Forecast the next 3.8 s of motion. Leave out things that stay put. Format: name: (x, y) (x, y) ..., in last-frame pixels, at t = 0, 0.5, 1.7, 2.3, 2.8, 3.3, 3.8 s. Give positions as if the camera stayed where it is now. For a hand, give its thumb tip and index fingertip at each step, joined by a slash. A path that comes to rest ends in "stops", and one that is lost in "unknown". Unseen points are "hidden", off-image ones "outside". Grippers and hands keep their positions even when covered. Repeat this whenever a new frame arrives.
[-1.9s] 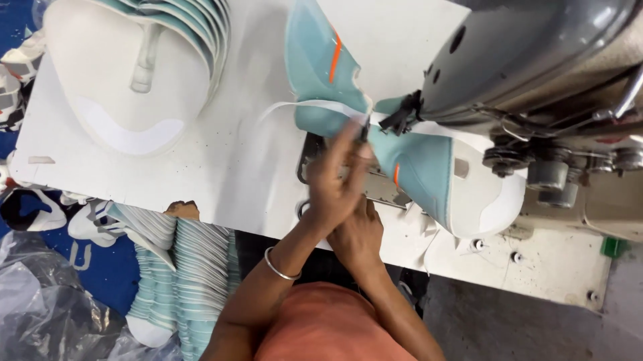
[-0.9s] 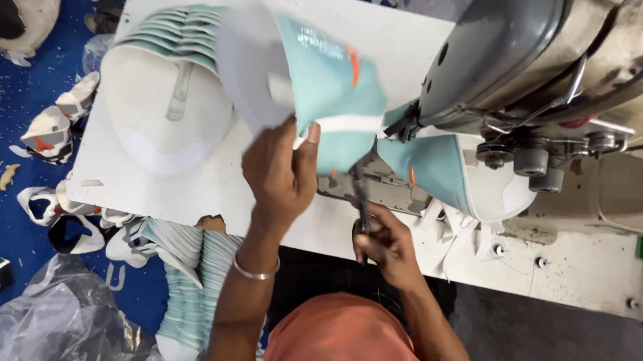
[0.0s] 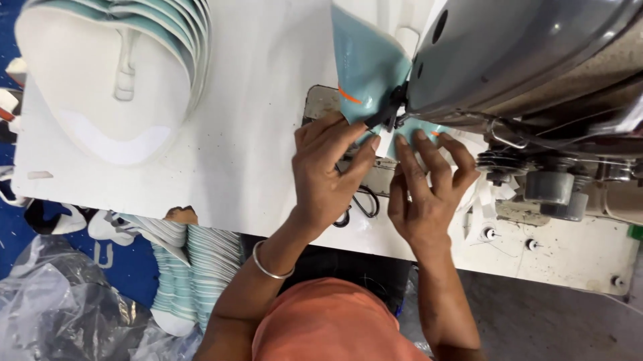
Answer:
teal and white shoe upper: (106, 88) (106, 88) (109, 122) (230, 225) (291, 306) (346, 289) (351, 259)
white fabric strip: hidden hidden hidden hidden (463, 230) (379, 310) (372, 256)
left hand: (376, 141)/(366, 124) (369, 135)/(365, 94) (211, 171)/(145, 131) (179, 176)/(143, 166) (274, 278)/(272, 257) (346, 251)/(361, 245) (343, 244)/(350, 221)
right hand: (404, 171)/(397, 140) (400, 169)/(405, 125) (530, 133)/(533, 128) (473, 140)/(481, 140) (472, 234)/(467, 216) (385, 300)/(373, 295) (378, 266)/(370, 256)

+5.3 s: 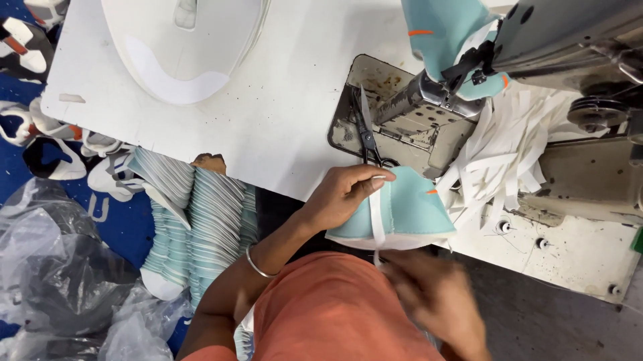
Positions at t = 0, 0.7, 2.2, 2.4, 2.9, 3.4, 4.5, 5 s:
teal and white shoe upper: (394, 211) (401, 227) (397, 228) (405, 221) (436, 128) (436, 126) (426, 116) (428, 106)
white fabric strip: (377, 219) (382, 233) (393, 232) (397, 223) (439, 134) (431, 137) (450, 99) (451, 93)
left hand: (381, 180)/(389, 176) (399, 208)/(402, 172) (397, 202)/(400, 189) (400, 193)/(402, 181) (438, 96)/(441, 74) (433, 95)/(429, 80) (421, 161)/(426, 148) (426, 145)/(434, 133)
right hand: (392, 276)/(389, 254) (409, 206)/(408, 209) (406, 194)/(402, 201) (410, 189)/(408, 195) (439, 90)/(461, 81) (442, 92)/(453, 89) (455, 178)/(454, 105) (448, 154)/(457, 90)

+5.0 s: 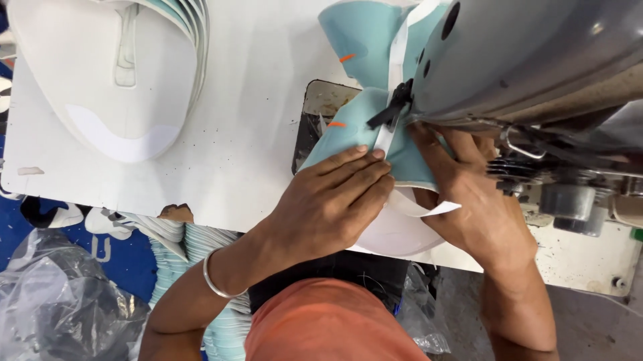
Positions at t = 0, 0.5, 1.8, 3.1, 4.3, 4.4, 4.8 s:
black scissors: (323, 184) (323, 184) (323, 184) (375, 232) hidden hidden hidden
teal and white shoe upper: (374, 42) (374, 42) (291, 93) (299, 73) (301, 190) (298, 195) (296, 188)
teal and white shoe upper: (372, 155) (377, 158) (431, 167) stops
white fabric strip: (387, 150) (378, 175) (477, 149) (467, 155) stops
left hand: (380, 194)/(386, 180) (378, 201)/(389, 188) (391, 132)/(390, 113) (313, 130)/(310, 108) (321, 261)/(315, 236) (315, 265)/(303, 267) (335, 279)/(337, 272)
right hand: (413, 190)/(409, 124) (429, 212)/(452, 170) (569, 134)/(602, 125) (388, 290)/(366, 238) (358, 231)/(338, 228) stops

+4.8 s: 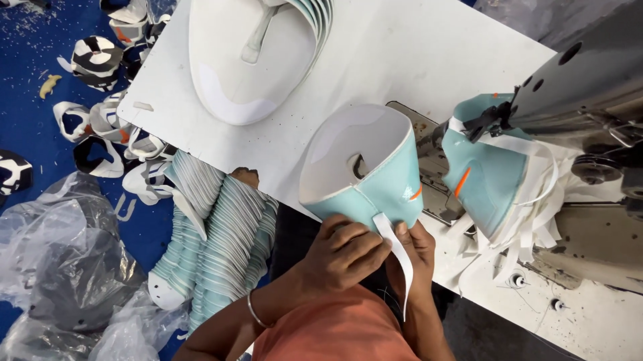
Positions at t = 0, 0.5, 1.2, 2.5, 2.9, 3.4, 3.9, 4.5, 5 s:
teal and white shoe upper: (364, 172) (351, 173) (408, 7) hidden hidden hidden hidden hidden hidden
teal and white shoe upper: (492, 170) (492, 170) (492, 170) (475, 86) (461, 85) (463, 94) stops
teal and white shoe upper: (251, 55) (251, 55) (251, 55) (251, 55) (251, 55) (240, 42) (234, 58) (304, 190) (335, 206)
white fabric strip: (537, 150) (537, 150) hidden hidden (485, 96) (492, 97) stops
white fabric strip: hidden hidden hidden hidden hidden hidden hidden (581, 252) (474, 247)
left hand: (380, 253)/(388, 244) (385, 243)/(393, 233) (460, 113)/(474, 59) (454, 146)/(451, 130) (453, 140)/(461, 114) (264, 120)/(238, 72) (268, 125)/(254, 60) (345, 231)/(322, 194) (331, 156)/(320, 130)
right hand: (401, 225)/(386, 220) (399, 224)/(389, 220) (482, 208)/(538, 197) (477, 178)/(477, 141) (483, 180)/(481, 141) (520, 236)/(523, 224) (545, 186)/(545, 186) (582, 264)/(585, 261) (472, 259)/(471, 254)

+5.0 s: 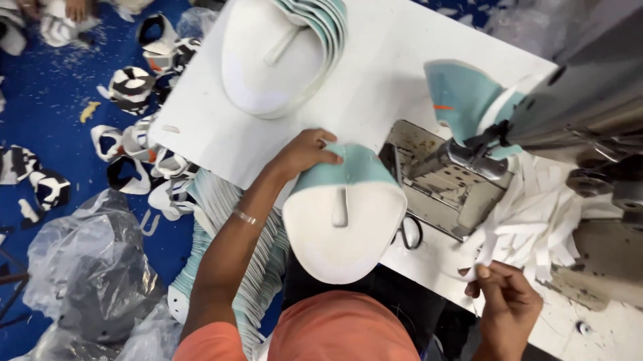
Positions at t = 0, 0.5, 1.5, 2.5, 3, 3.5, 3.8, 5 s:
teal and white shoe upper: (344, 213) (427, 256) (384, 240) (435, 274) (428, 273) (427, 270) (425, 263) (470, 161)
white fabric strip: (484, 256) (420, 309) (390, 255) (411, 298) (408, 297) (404, 289) (410, 275) (446, 189)
left hand: (340, 163)/(330, 138) (411, 236)/(419, 228) (391, 237)/(394, 215) (429, 268)/(430, 247) (428, 261)/(428, 245) (425, 256)/(431, 230) (424, 248)/(427, 237) (467, 149)/(458, 141)
right hand: (482, 268)/(481, 263) (430, 316)/(427, 313) (396, 247)/(393, 249) (434, 268)/(434, 261) (432, 267)/(432, 261) (429, 256)/(429, 257) (430, 249)/(428, 250) (469, 155)/(480, 154)

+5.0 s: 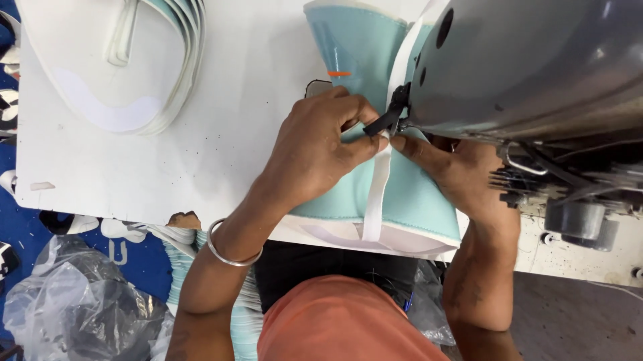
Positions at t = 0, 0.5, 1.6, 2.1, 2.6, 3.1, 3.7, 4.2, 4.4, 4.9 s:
teal and white shoe upper: (377, 191) (374, 199) (385, 198) (393, 197) (371, 180) (379, 192) (372, 196) (377, 221) (375, 227) (382, 224)
white fabric strip: (377, 196) (375, 199) (392, 173) (378, 218) (389, 196) (372, 218) (394, 208) (401, 225) (402, 231) (391, 229)
left hand: (385, 139)/(372, 128) (386, 147)/(369, 127) (376, 217)/(401, 201) (369, 190)/(390, 167) (377, 216)/(381, 204) (355, 211)/(381, 184) (383, 215)/(384, 204) (384, 224)/(386, 213) (385, 230)/(386, 218) (382, 250)/(385, 238)
right hand: (394, 138)/(409, 128) (404, 141)/(419, 118) (421, 231)/(414, 168) (421, 221)/(413, 158) (416, 215)/(413, 146) (421, 213)/(413, 144) (407, 205)/(413, 138) (415, 210)/(415, 142) (416, 214)/(415, 145) (411, 209)/(438, 179)

